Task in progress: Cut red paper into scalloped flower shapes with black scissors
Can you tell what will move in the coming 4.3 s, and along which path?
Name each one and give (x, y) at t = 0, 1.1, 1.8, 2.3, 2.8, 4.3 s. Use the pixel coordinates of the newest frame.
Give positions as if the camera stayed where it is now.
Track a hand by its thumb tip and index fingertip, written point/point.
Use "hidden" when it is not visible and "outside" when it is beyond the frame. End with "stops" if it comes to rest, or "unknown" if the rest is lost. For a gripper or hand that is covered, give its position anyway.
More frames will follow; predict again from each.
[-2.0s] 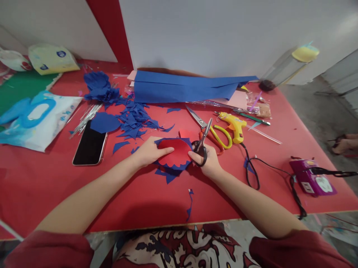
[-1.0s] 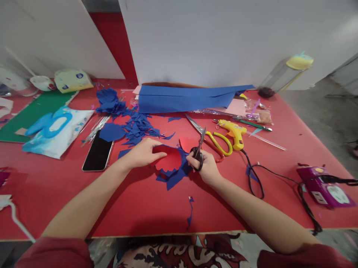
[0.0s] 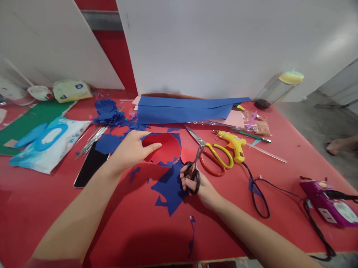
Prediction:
black-handled scissors: (195, 167) (192, 170) (191, 171) (192, 171) (190, 175) (187, 178)
right hand: (183, 179)/(182, 173) (188, 177)/(183, 181) (181, 179)/(181, 178) (181, 181)/(181, 175) (189, 186)/(179, 176) (187, 188)/(178, 187)

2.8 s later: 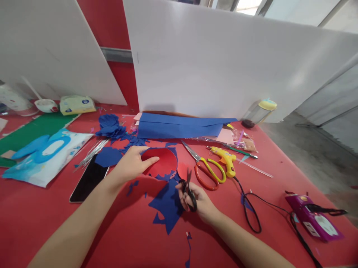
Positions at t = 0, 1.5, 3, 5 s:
red scalloped paper stacked on blue paper: (161, 162) (162, 168) (166, 171) hidden
left hand: (160, 157)/(155, 160) (161, 164)/(156, 164) (165, 167)/(158, 170) unknown
right hand: (187, 199)/(177, 190) (185, 201)/(176, 201) (185, 200)/(180, 204) (188, 200)/(183, 208)

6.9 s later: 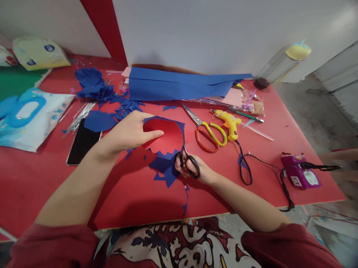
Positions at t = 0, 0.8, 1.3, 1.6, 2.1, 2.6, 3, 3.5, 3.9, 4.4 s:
black-handled scissors: (185, 153) (185, 154) (186, 155) (187, 155) (183, 156) (184, 161) (183, 162) (185, 160) stops
right hand: (187, 162)/(179, 168) (187, 161)/(179, 168) (189, 162)/(180, 168) (189, 162)/(180, 168) (184, 164)/(182, 170) (187, 169)/(177, 171) (186, 170)/(176, 173) (188, 165)/(179, 172) stops

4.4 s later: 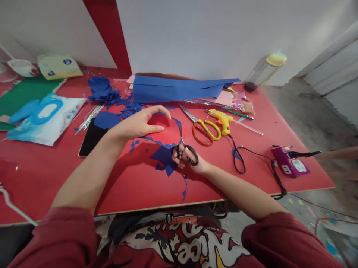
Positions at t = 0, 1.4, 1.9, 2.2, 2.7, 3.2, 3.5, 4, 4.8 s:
left hand: (165, 128)/(170, 119) (163, 127)/(171, 126) stops

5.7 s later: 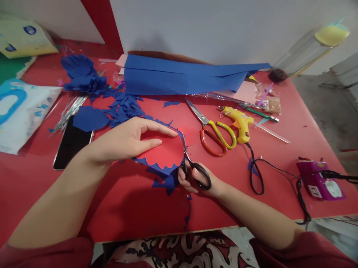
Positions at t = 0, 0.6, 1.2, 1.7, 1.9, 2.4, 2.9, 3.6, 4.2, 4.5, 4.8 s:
left hand: (163, 141)/(176, 135) (162, 144)/(176, 139) (161, 143)/(175, 138) (161, 143)/(176, 139) (161, 143)/(176, 137) (161, 144)/(177, 140) (160, 143)/(176, 140) (160, 145)/(177, 143) (160, 146)/(177, 142) (159, 146)/(176, 143) (157, 146)/(176, 146)

